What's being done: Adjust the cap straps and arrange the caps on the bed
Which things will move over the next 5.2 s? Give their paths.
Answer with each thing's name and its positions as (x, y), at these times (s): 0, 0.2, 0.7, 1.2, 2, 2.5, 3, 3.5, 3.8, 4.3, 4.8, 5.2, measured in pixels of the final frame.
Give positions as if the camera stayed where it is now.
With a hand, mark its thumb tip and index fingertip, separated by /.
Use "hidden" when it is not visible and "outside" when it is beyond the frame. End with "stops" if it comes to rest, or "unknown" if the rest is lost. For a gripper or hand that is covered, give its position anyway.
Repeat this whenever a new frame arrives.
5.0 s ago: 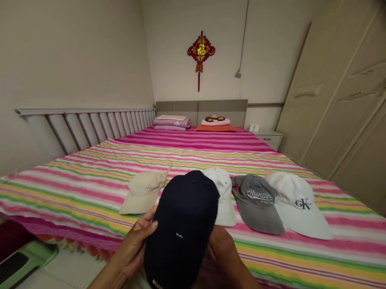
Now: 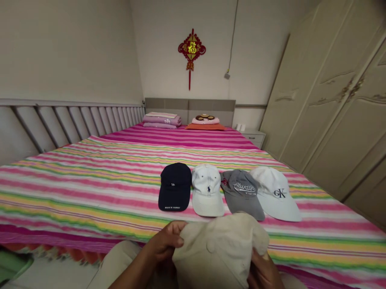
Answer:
beige baseball cap: (218, 252) (214, 248) (207, 262) (204, 267) (184, 273) (185, 278) (189, 279) (191, 279) (191, 279) (191, 280) stops
left hand: (182, 243)/(192, 234) (181, 237)/(186, 222) (178, 234)/(187, 224) (187, 231)/(187, 227) (185, 233)/(184, 229) (189, 236)/(190, 232) (194, 234)/(193, 233) (195, 234)/(195, 233) (197, 233)/(196, 233) (200, 233)/(198, 228) (200, 246)/(200, 231) (202, 244)/(204, 229)
right hand: (248, 243)/(234, 225) (244, 250)/(234, 226) (249, 259)/(235, 248) (247, 268)/(237, 263) (242, 228)/(226, 232) (238, 228)/(220, 228) (217, 232)/(219, 244) (212, 237)/(215, 248) (209, 236)/(210, 244) (207, 232)/(212, 242) stops

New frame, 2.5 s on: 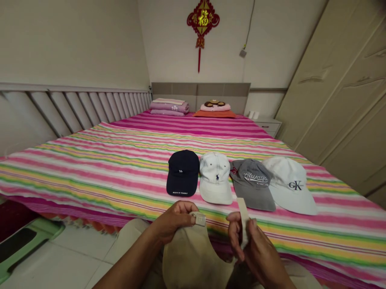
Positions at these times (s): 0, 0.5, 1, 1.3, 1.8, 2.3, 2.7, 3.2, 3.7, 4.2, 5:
beige baseball cap: (193, 258) (197, 261) (199, 261) (199, 261) (199, 262) (200, 262) (202, 264) (202, 264) (201, 262) (200, 262) (197, 262)
left hand: (197, 221)/(198, 217) (202, 220)/(201, 219) (204, 220)/(203, 219) (205, 219)/(204, 218) (209, 219)/(207, 214) (208, 231)/(208, 217) (211, 229)/(213, 216) (212, 228)/(212, 217) (208, 224)/(208, 214) (209, 226)/(211, 217) (204, 225)/(212, 222)
right hand: (249, 218)/(229, 216) (226, 220)/(228, 231) (221, 225)/(224, 235) (218, 223)/(218, 230) (216, 219)/(220, 228) (217, 217)/(220, 227) (216, 217)/(221, 229) (220, 218)/(225, 221) (217, 217)/(221, 230) (215, 218)/(218, 227) (213, 228)/(223, 224)

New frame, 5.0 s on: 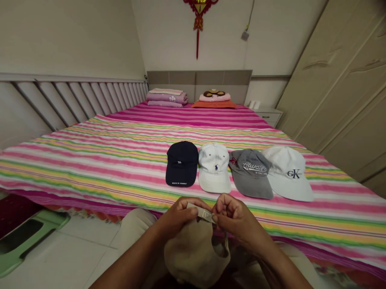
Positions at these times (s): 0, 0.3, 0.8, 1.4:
beige baseball cap: (195, 247) (196, 251) (195, 250) (202, 229)
left hand: (202, 213)/(210, 210) (208, 216)/(210, 211) (202, 214)/(201, 216) (173, 191)/(187, 189)
right hand: (211, 215)/(221, 212) (212, 218)/(219, 214) (211, 209)/(214, 209) (227, 183)/(224, 187)

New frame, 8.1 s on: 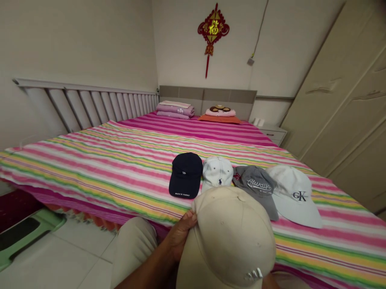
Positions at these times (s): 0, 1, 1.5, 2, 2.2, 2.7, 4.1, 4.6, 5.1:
beige baseball cap: (228, 241) (218, 239) (211, 230) (212, 227) (215, 222) (211, 208) (154, 165) (154, 169) (153, 171)
left hand: (200, 216)/(204, 211) (189, 216)/(193, 209) (184, 203)/(190, 200) (181, 209)/(192, 212) (182, 243)/(194, 231) (180, 228)/(186, 214) (141, 179)/(140, 173) (138, 185)/(138, 178) (138, 185)/(138, 180)

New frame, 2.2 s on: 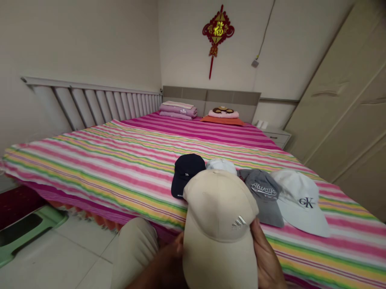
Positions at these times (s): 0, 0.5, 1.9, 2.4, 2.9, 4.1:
beige baseball cap: (220, 227) (216, 212) (157, 166) (156, 170) stops
left hand: (186, 248)/(198, 236) (183, 232)/(190, 218) (143, 179)/(143, 173) (141, 185)/(141, 178) (141, 185)/(140, 180) (147, 187)/(141, 186)
right hand: (250, 217)/(228, 213) (249, 214)/(236, 203) unknown

